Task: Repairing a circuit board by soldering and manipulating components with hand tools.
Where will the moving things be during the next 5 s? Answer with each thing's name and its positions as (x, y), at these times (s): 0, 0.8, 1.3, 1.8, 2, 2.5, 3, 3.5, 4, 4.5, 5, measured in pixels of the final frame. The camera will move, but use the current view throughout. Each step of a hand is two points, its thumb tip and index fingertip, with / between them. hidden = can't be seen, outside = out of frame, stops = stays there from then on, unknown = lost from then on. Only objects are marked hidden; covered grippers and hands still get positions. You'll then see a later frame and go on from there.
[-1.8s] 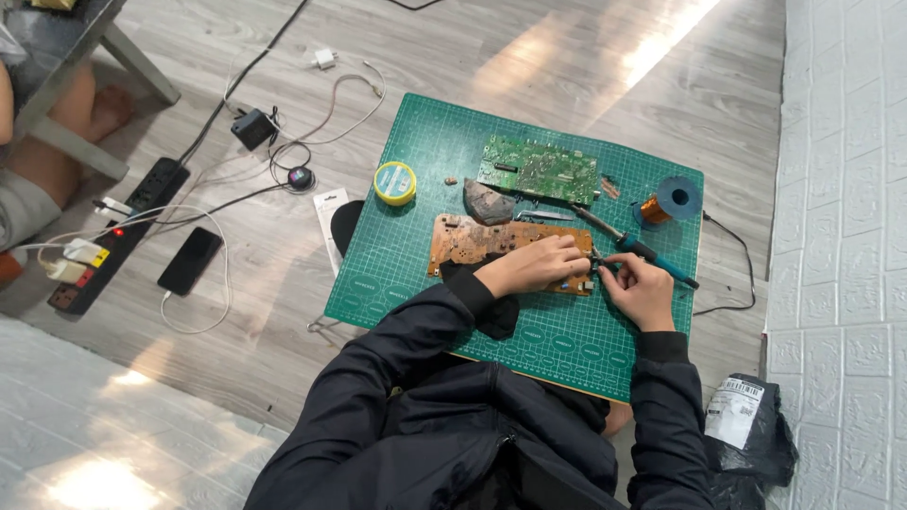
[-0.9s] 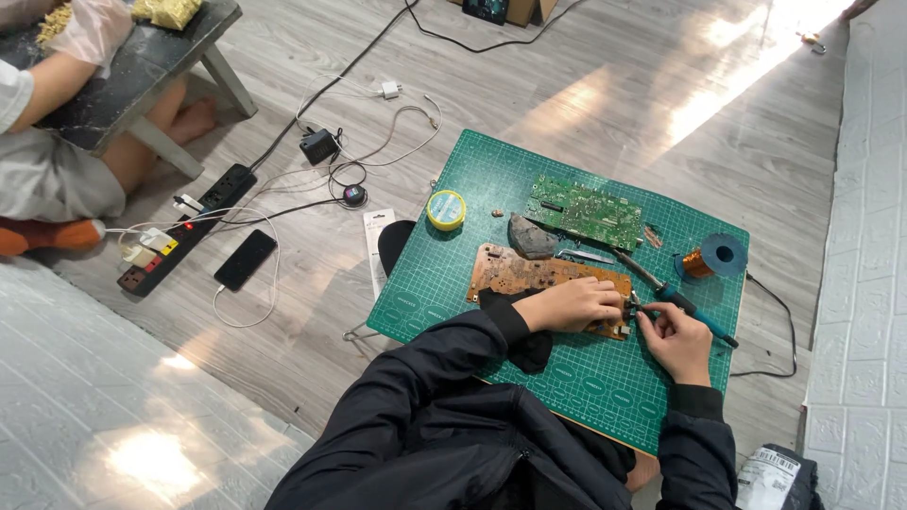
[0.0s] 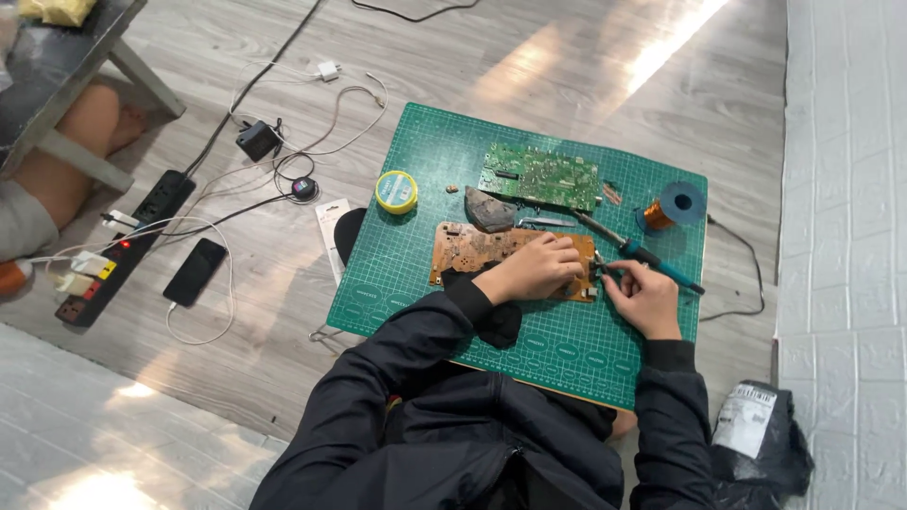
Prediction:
slim black hand tool with metal tip: (614, 276) (612, 295) stops
right hand: (608, 282)/(611, 271) (639, 508)/(630, 507) unknown

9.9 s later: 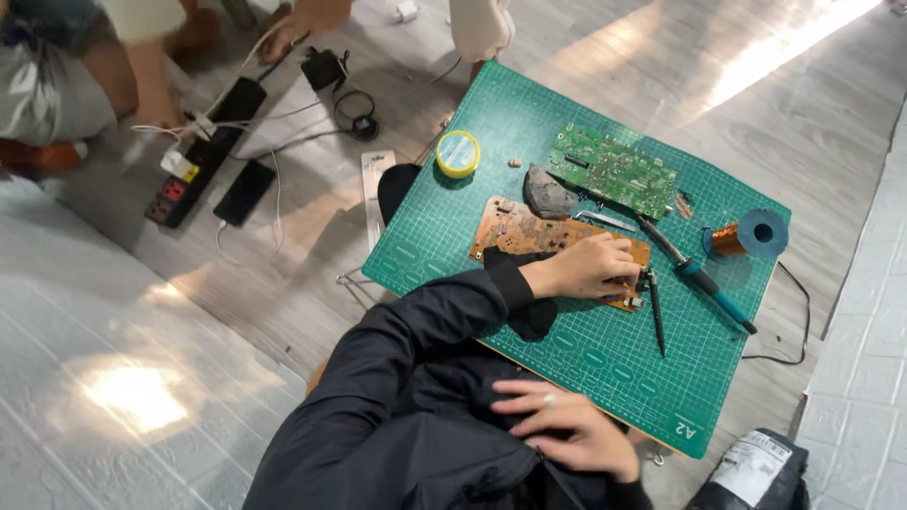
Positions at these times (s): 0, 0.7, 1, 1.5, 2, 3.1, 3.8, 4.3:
right hand: (530, 430)/(514, 414) (627, 306)/(634, 302) stops

